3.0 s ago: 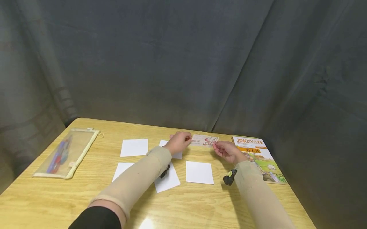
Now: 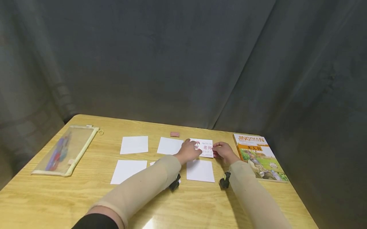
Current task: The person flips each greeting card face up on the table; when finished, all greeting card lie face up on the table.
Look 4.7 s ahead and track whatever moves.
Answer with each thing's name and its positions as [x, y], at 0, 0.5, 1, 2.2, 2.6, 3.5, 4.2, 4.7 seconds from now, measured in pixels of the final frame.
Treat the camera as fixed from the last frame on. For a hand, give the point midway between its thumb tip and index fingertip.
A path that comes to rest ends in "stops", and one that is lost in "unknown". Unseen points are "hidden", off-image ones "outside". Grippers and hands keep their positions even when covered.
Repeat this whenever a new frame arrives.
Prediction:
greeting card with four red characters: [169, 146] [169, 146] [169, 146] [172, 150] [173, 149] [179, 141] [178, 137] [178, 128]
left hand: [201, 148] [200, 160] [185, 140] [173, 154] [172, 153] [168, 144] [167, 137] [171, 135]
right hand: [215, 150] [215, 152] [203, 143] [185, 143] [184, 144] [192, 137] [190, 139] [188, 139]

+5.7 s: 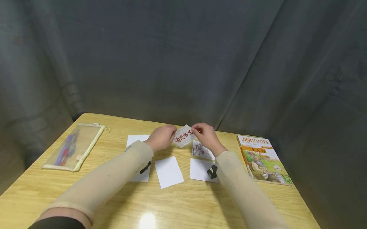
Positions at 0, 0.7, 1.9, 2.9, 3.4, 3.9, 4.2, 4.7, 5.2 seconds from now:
greeting card with four red characters: [183, 136] [179, 139] [174, 144] stops
greeting card with five red characters: [137, 141] [137, 141] [137, 141] [137, 141] [141, 143] [140, 143] [141, 141] [146, 136] [146, 135]
left hand: [176, 134] [168, 133] [173, 154] [145, 140] [140, 147] [140, 148] [139, 148] [137, 139] [135, 136]
right hand: [194, 130] [192, 139] [186, 145] [160, 136] [149, 141] unknown

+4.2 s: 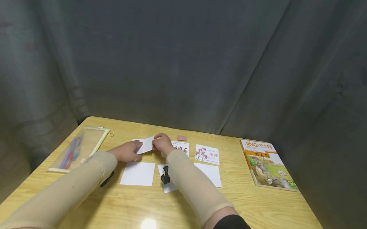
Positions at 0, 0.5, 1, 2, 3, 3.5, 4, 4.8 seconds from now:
greeting card with five red characters: [146, 144] [150, 139] [150, 138] [150, 129] [147, 137] [145, 141] [145, 144] [144, 144]
left hand: [142, 151] [141, 143] [139, 139] [141, 133] [134, 134] [134, 140] unknown
right hand: [154, 142] [165, 138] [163, 139] [160, 140] [162, 140] [160, 138] [158, 139] [155, 156]

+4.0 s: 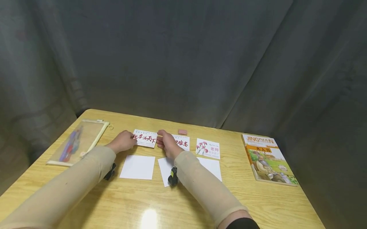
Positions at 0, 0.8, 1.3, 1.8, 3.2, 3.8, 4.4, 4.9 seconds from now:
greeting card with plum blossoms: [138, 167] [138, 167] [138, 167] [141, 165] [143, 154] [142, 151] [134, 171] [143, 138]
right hand: [158, 134] [155, 150] [154, 165] [152, 164] [159, 155] [157, 155] [148, 162] [150, 157]

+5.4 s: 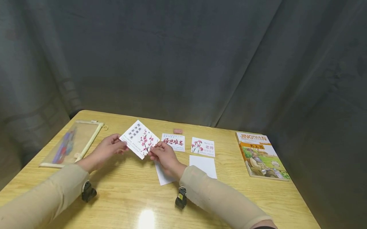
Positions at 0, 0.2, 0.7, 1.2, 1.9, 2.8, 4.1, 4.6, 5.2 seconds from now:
greeting card with plum blossoms: [139, 139] [136, 146] [128, 156] [127, 160] [129, 161] [127, 159] stops
greeting card with dense red calligraphy: [165, 176] [165, 176] [165, 176] [165, 176] [165, 176] [165, 176] [170, 170] [173, 164] [176, 157]
left hand: [127, 142] [124, 138] [114, 154] [116, 158] [131, 172] [168, 174] [167, 174] [164, 162] [161, 156]
right hand: [152, 150] [150, 153] [145, 158] [143, 160] [143, 160] [181, 159] [177, 161] [183, 155] [184, 153]

